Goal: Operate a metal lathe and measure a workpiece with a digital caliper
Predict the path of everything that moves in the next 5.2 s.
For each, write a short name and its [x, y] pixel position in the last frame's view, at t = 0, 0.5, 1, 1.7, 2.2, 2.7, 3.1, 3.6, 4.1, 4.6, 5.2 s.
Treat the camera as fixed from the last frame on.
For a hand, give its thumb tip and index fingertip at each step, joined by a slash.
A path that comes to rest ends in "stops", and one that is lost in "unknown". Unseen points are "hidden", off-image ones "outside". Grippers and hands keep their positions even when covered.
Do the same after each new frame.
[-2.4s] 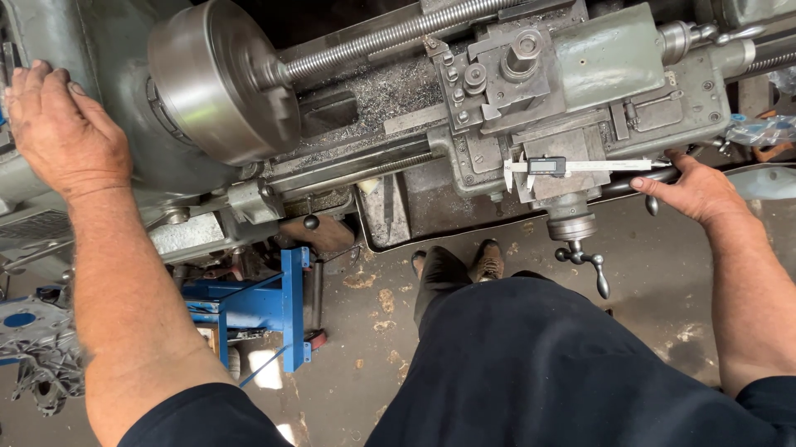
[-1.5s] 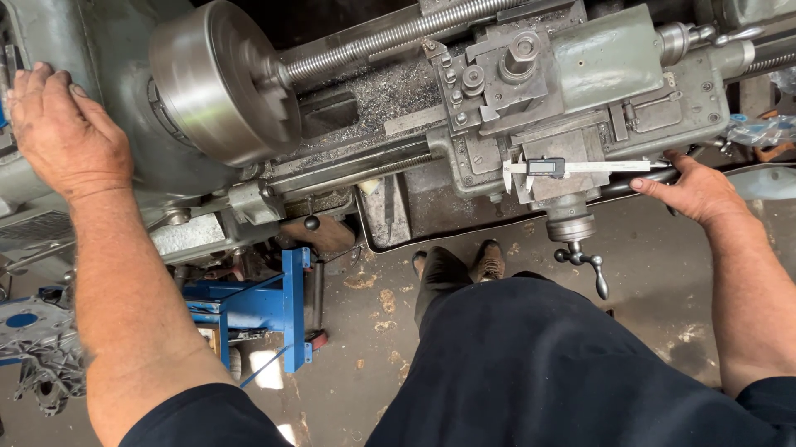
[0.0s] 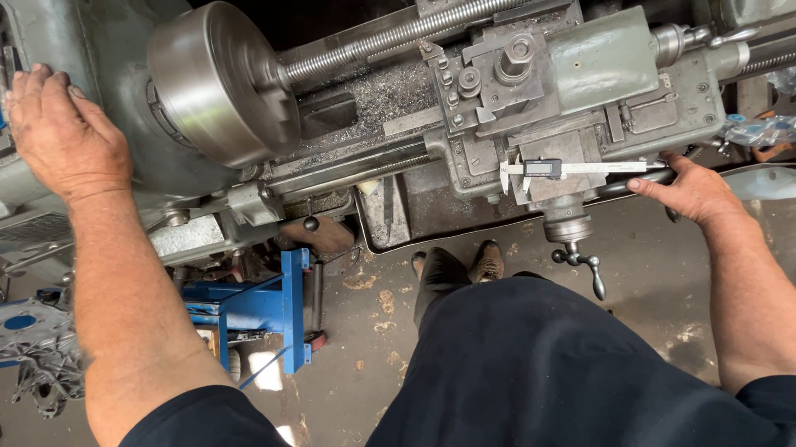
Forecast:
left hand: [72, 93]/[60, 73] [69, 90]/[58, 70] [78, 83]/[68, 65] [75, 84]/[66, 66] [78, 85]/[64, 67] [69, 77]/[54, 60] stops
right hand: [631, 182]/[665, 154] [627, 180]/[668, 157] [613, 183]/[668, 162] [608, 185]/[668, 160] [619, 186]/[672, 159] [618, 183]/[677, 156] [619, 183]/[672, 154] [617, 185]/[672, 156] stops

